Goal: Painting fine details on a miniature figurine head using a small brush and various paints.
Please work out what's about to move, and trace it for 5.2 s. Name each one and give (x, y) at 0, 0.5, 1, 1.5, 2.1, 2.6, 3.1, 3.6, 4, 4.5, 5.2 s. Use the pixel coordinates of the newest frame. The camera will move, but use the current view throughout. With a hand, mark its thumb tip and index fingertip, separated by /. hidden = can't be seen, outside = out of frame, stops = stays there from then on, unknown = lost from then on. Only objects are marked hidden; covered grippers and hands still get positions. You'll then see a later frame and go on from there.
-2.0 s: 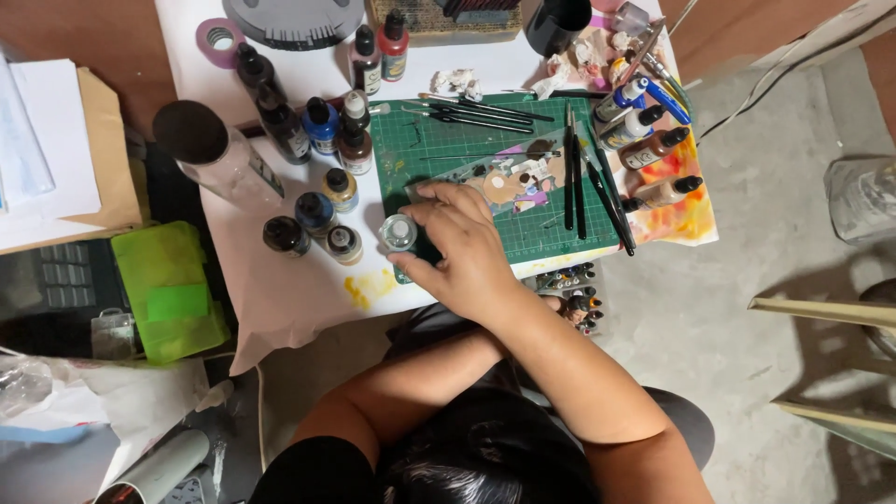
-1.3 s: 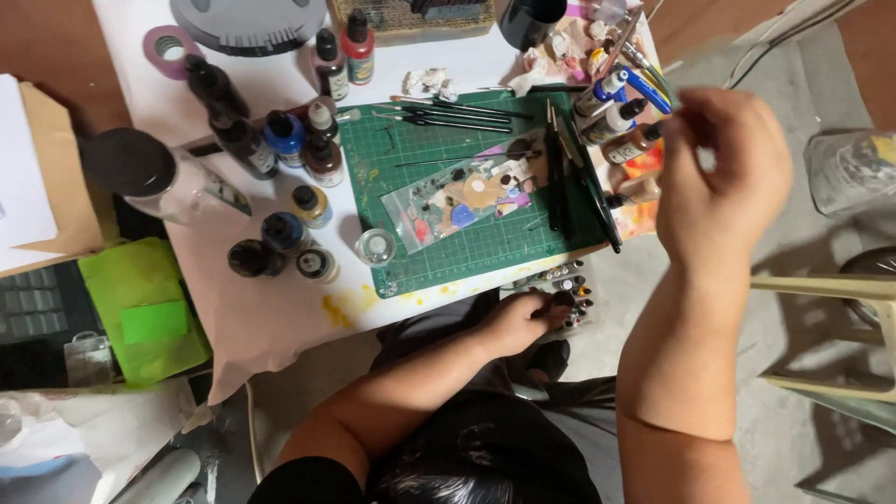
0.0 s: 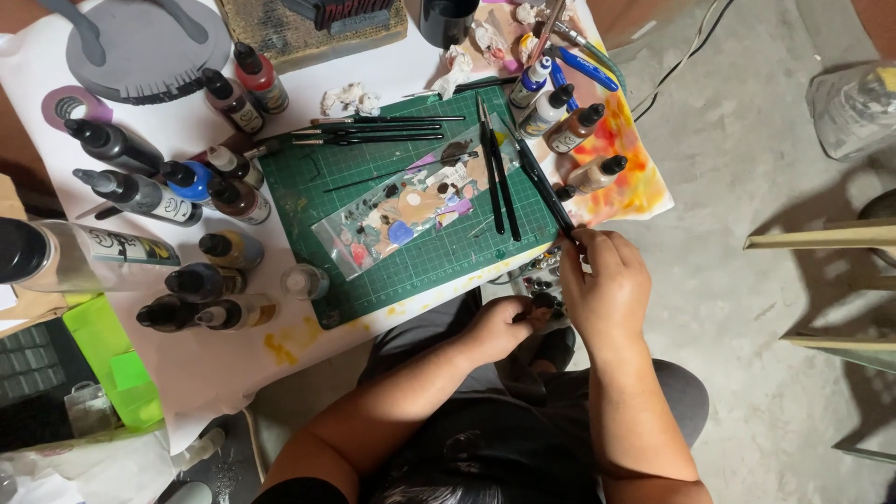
miniature figurine head on a stick: (540, 312) (541, 307) (540, 307) (555, 355) (587, 367) (534, 371) (482, 335) (490, 322) (488, 322) (485, 321) (479, 323)
black fine paintbrush: (547, 195) (546, 191) (550, 194) (626, 304) (614, 373) (646, 324) (513, 251) (507, 255) (511, 251) (540, 282) (530, 320)
left hand: (546, 322)/(544, 317) (549, 320)/(547, 317) (545, 321)/(543, 320) (568, 374)/(572, 364) (601, 396)/(600, 397) (549, 399)/(547, 397) (493, 351)/(483, 352) (499, 341)/(493, 341) (498, 340)/(494, 338) stops
right hand: (574, 239)/(576, 237) (569, 241)/(573, 233) (581, 239)/(578, 233) (662, 340)/(663, 335) (657, 420)/(651, 399) (672, 348)/(678, 340) (494, 254)/(492, 251) (482, 253)/(479, 251) (494, 254)/(492, 250) (516, 294)/(519, 284) (497, 363)/(485, 339)

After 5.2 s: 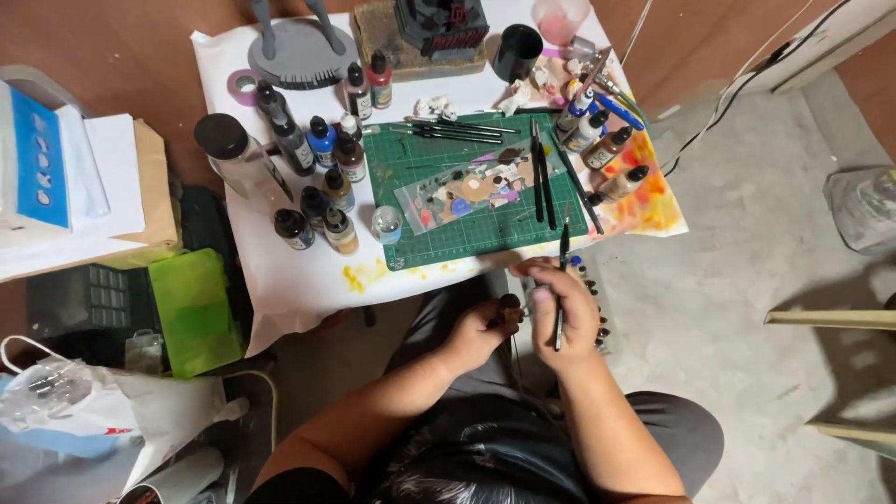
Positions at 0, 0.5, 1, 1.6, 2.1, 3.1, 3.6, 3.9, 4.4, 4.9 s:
miniature figurine head on a stick: (510, 308) (495, 313) (478, 319) (288, 325) (399, 225) outside outside outside outside outside
black fine paintbrush: (561, 280) (485, 305) (518, 288) (454, 163) (575, 348) (652, 344) (650, 342) stops
left hand: (527, 319)/(519, 324) (517, 318)/(510, 322) (491, 335)/(483, 335) (310, 345)/(320, 353) (411, 243)/(427, 211) outside outside outside outside outside
right hand: (537, 288)/(528, 272) (499, 340)/(462, 311) (500, 309)/(490, 293) (403, 196)/(411, 171) (529, 366)/(536, 344) (625, 339)/(634, 328) (623, 339)/(630, 328) stops

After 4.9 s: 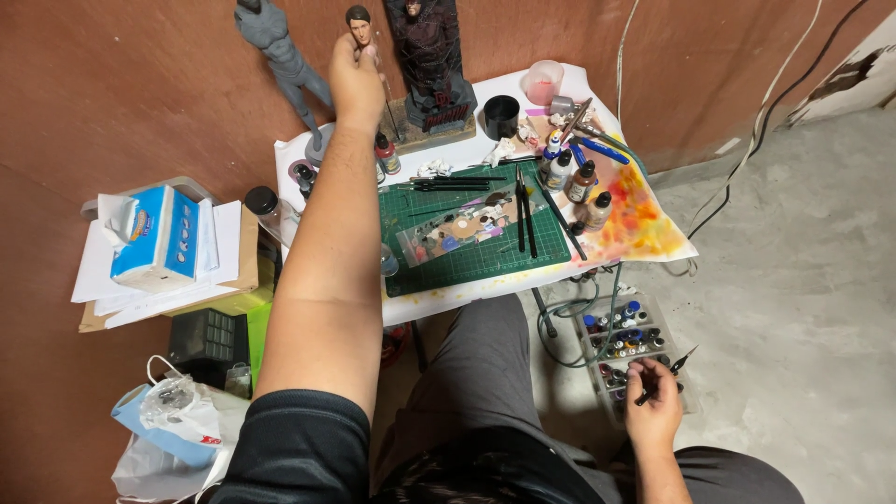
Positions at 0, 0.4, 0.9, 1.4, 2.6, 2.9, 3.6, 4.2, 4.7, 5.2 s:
miniature figurine head on a stick: (358, 27) (361, 31) (362, 32) (364, 35) (345, 16) (348, 20) (353, 24) (362, 35) (368, 45) (360, 59)
left hand: (367, 49)/(373, 36) (368, 53)/(374, 45) (368, 54)/(370, 44) (374, 55)/(372, 44) (359, 30)/(362, 27) (359, 30)/(364, 31) (364, 37)/(368, 32) (374, 55)/(381, 52) (384, 60)/(379, 66) (389, 76)/(375, 60)

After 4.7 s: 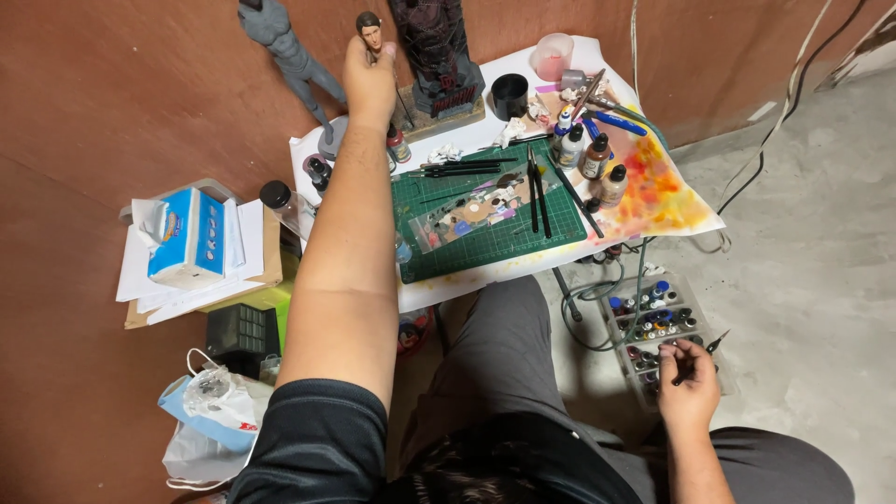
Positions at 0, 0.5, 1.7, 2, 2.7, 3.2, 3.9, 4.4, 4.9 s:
miniature figurine head on a stick: (370, 31) (364, 46) (366, 56) stops
black fine paintbrush: (700, 358) (703, 359) (709, 366) (700, 374) (639, 382) (539, 392) (547, 372) (553, 372) (568, 382)
large clear bottle with black cap: (287, 206) (287, 206) (287, 206) (287, 206) (269, 281) (491, 385) (247, 278) (296, 215) (300, 217)
left hand: (388, 46)/(384, 52) (394, 62)/(379, 47) (214, 73)/(215, 80) (286, 225)/(246, 191) (292, 303)/(261, 260) (496, 417)/(491, 359) (264, 287)/(256, 263) (309, 227)/(294, 197) (279, 238)/(264, 221)
right hand: (669, 352)/(678, 343) (670, 353)/(680, 343) (691, 353)/(689, 360) (693, 368)/(691, 352) (604, 379)/(605, 363) (498, 399)/(517, 362) (533, 379)/(528, 376) (530, 380)/(531, 374) (546, 391)/(548, 392)

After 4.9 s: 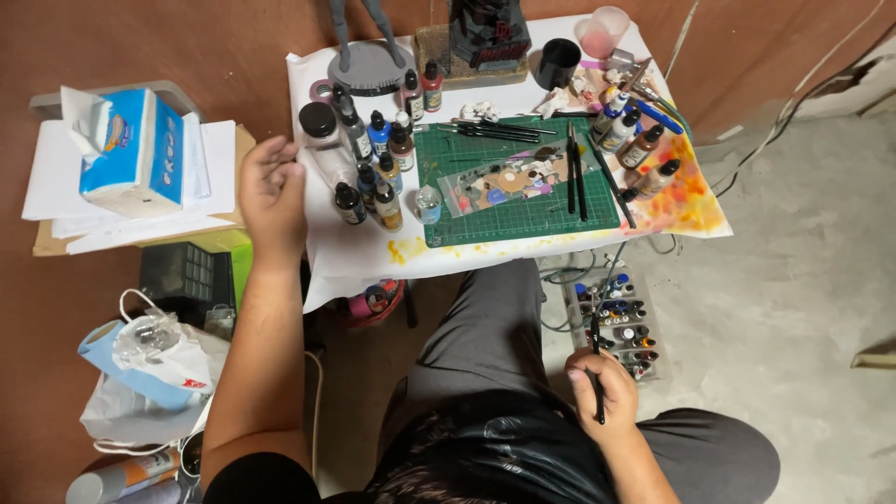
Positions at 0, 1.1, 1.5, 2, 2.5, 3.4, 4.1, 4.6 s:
black fine paintbrush: (598, 361) (662, 365) (671, 364) (600, 368) (610, 373) (601, 325) (630, 261) (602, 201)
small blue paint bottle with white label: (609, 115) (613, 109) (621, 70) (566, 345) (562, 369) (549, 322) (543, 277) (513, 239)
small white bottle cap: (619, 101) (619, 99) (627, 60) (585, 344) (584, 370) (575, 320) hidden hidden
left hand: (297, 168)/(281, 144) (600, 121)/(619, 105) (623, 90)/(618, 74) (571, 357)/(579, 331) (567, 388)/(574, 356) (557, 341)/(556, 313) (546, 292)/(548, 266) (520, 252)/(518, 225)
right hand: (575, 368)/(573, 370) (654, 352)/(648, 350) (666, 351)/(656, 343) (578, 353)/(584, 363) (584, 376)/(586, 370) (575, 335)/(589, 337) (594, 267)/(594, 257) (576, 204)/(574, 194)

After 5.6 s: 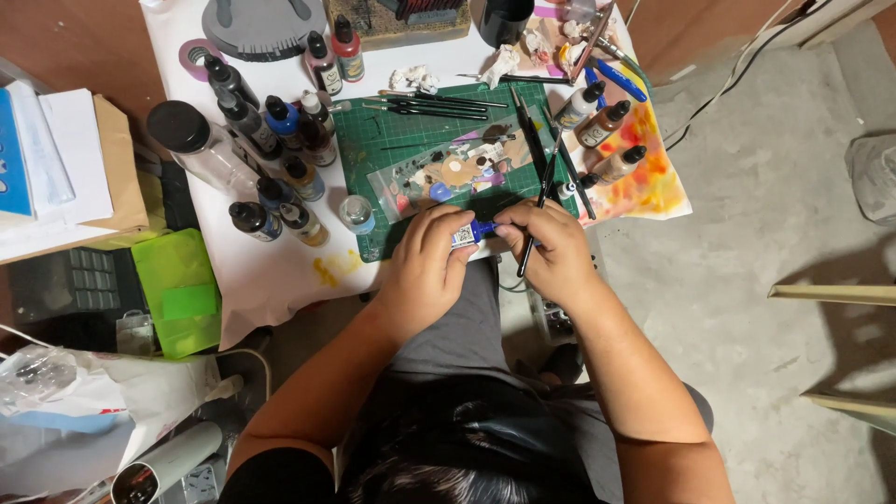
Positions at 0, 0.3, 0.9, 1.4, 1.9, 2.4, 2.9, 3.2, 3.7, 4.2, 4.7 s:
black fine paintbrush: (539, 210) (530, 210) (527, 204) (531, 203) (528, 201) (524, 196) (522, 202) (514, 209) (520, 216) (527, 226) (537, 232)
small blue paint bottle with white label: (469, 234) (469, 232) (470, 231) (469, 225) (468, 224) (467, 225) (468, 239) (465, 248) (466, 255) (469, 260) (480, 250)
left hand: (474, 242)/(470, 213) (474, 243)/(470, 213) (474, 242)/(471, 212) (475, 237)/(468, 206) (476, 235)/(469, 204) (474, 234)/(468, 203) (474, 248)/(475, 217) (469, 258)/(475, 230) (470, 265)/(478, 243) (472, 265)/(483, 254) (488, 258)/(491, 233)
right hand: (496, 226)/(499, 221) (495, 221)/(494, 222) (495, 218)/(492, 222) (495, 218)/(496, 212) (497, 219)/(497, 210) (493, 223)/(493, 210) (490, 241)/(496, 228) (491, 256)/(498, 246) (487, 266)/(496, 258) (490, 275)/(500, 266) (512, 242)/(512, 248)

